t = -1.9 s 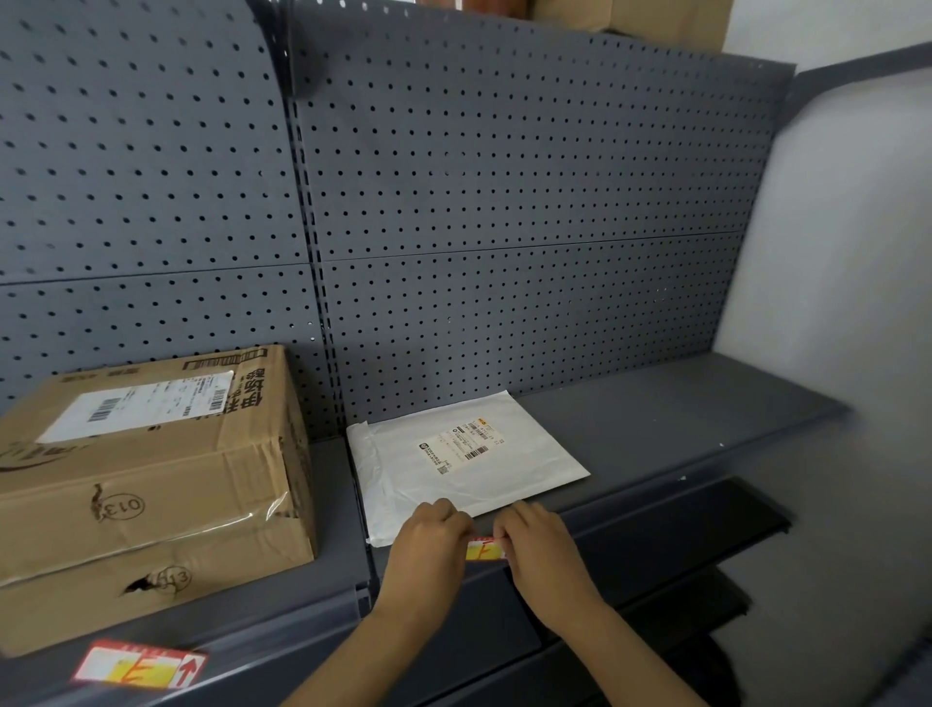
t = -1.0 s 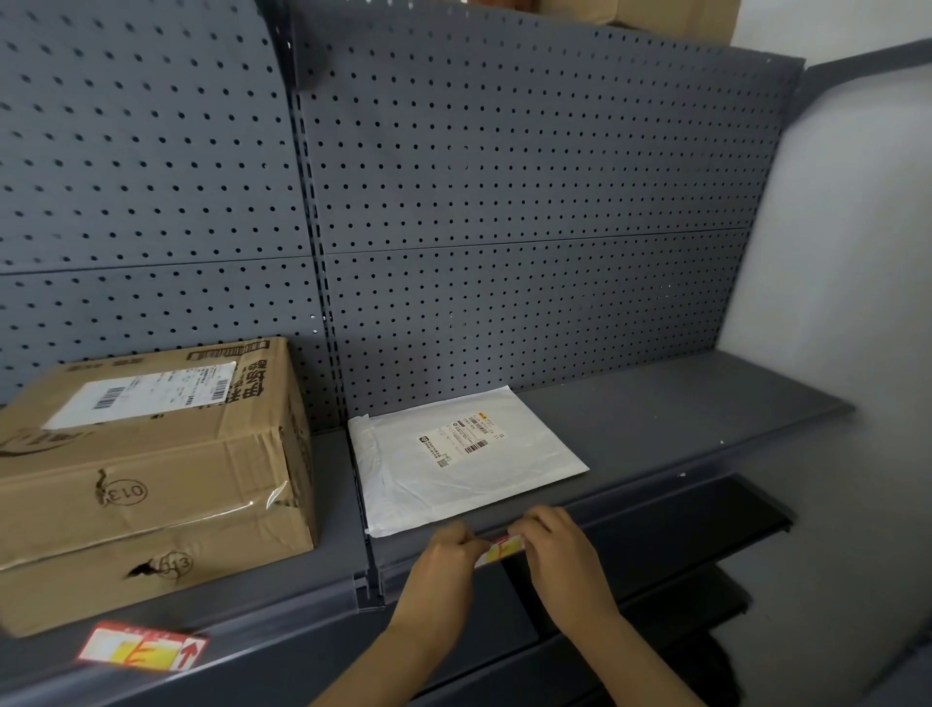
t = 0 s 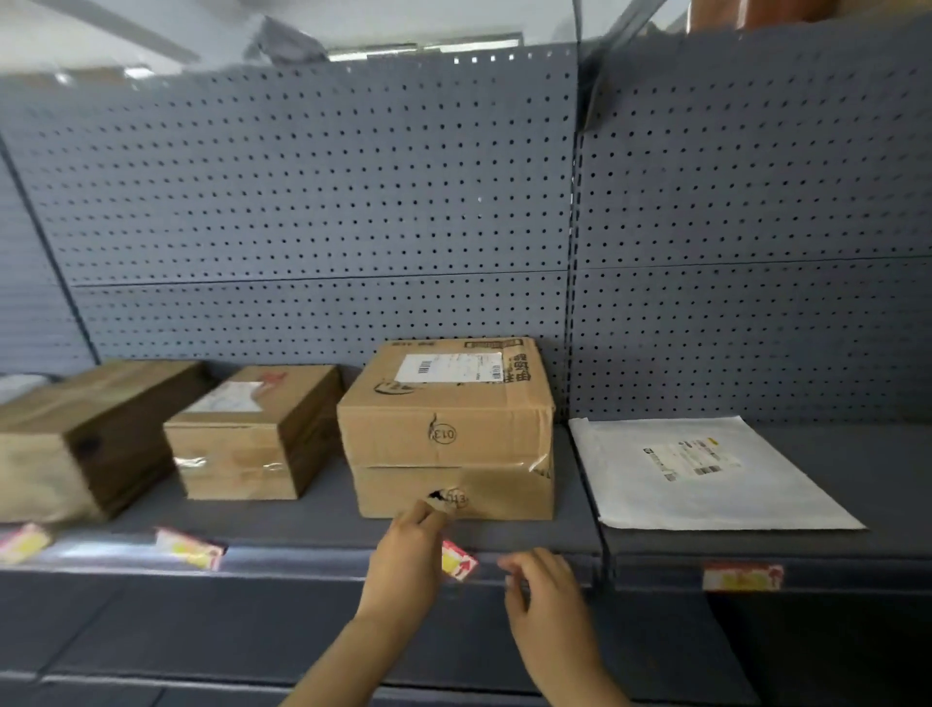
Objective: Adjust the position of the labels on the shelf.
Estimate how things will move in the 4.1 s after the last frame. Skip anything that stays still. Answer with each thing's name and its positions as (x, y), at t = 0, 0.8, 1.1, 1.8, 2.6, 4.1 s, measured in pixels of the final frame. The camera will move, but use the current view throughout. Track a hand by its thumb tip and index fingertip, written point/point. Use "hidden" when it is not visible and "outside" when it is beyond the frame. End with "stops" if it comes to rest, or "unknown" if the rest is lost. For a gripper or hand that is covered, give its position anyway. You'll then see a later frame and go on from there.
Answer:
red and yellow label E: (453, 560) (453, 565) (453, 569) (446, 570) (474, 571) (474, 571)
left hand: (436, 541)/(451, 526) (409, 543)/(414, 556) (400, 608)/(414, 585) (401, 646)/(428, 596) (153, 535)/(173, 519) (160, 551)/(180, 547)
right hand: (510, 575)/(497, 565) (488, 567)/(469, 557) (477, 558)/(469, 554) (463, 627)/(450, 590) (187, 558)/(189, 540) (196, 579)/(192, 564)

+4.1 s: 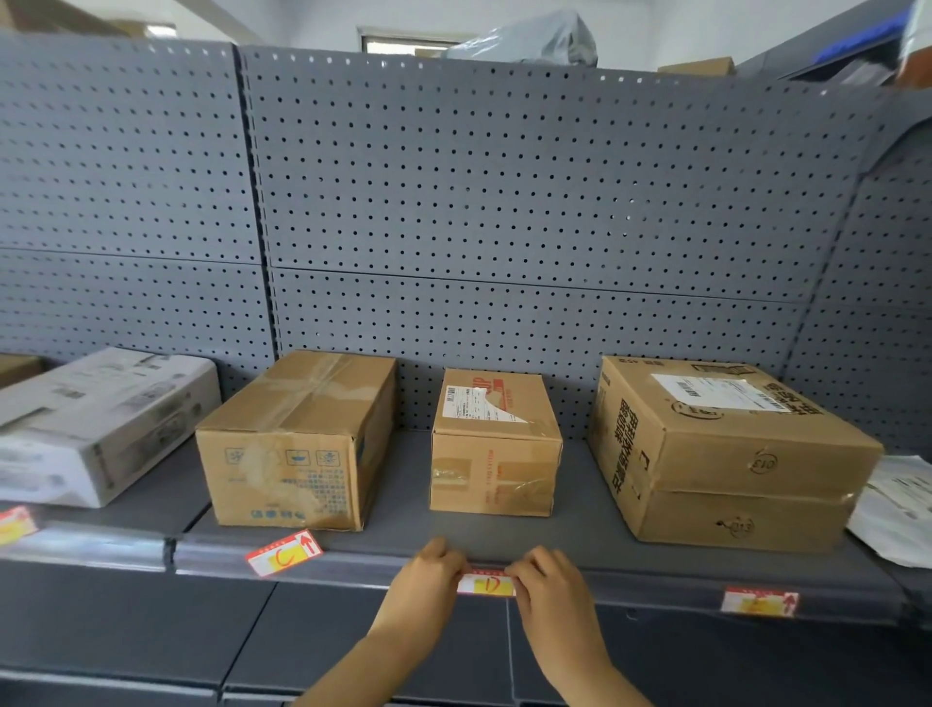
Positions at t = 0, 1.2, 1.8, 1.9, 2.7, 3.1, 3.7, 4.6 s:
red and yellow label B: (13, 525) (13, 525) (13, 525) (13, 525) (13, 525) (13, 525) outside (2, 544)
left hand: (450, 568)/(463, 564) (244, 551)/(259, 542) (214, 621)/(230, 589) (209, 630)/(233, 593) (208, 583)/(264, 533) outside/(110, 636) outside outside
right hand: (509, 602)/(504, 585) (293, 540)/(283, 535) (285, 580)/(278, 570) (287, 590)/(276, 573) (280, 628)/(274, 565) (147, 688)/(140, 661) outside outside

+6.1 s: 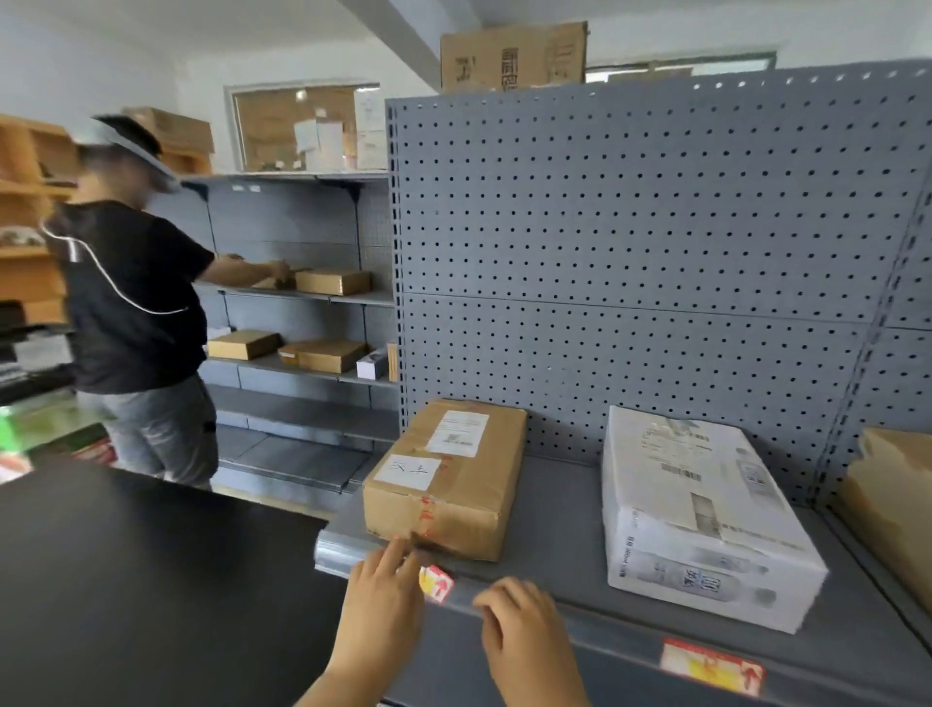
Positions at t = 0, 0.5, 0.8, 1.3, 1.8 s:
left hand: (406, 612)/(427, 589) (376, 571)/(390, 561) (379, 581)/(383, 574) (377, 608)/(382, 590) (368, 616)/(387, 586)
right hand: (486, 650)/(479, 628) (420, 621)/(423, 598) (430, 636)/(420, 597) (427, 634)/(418, 604) (440, 640)/(425, 591)

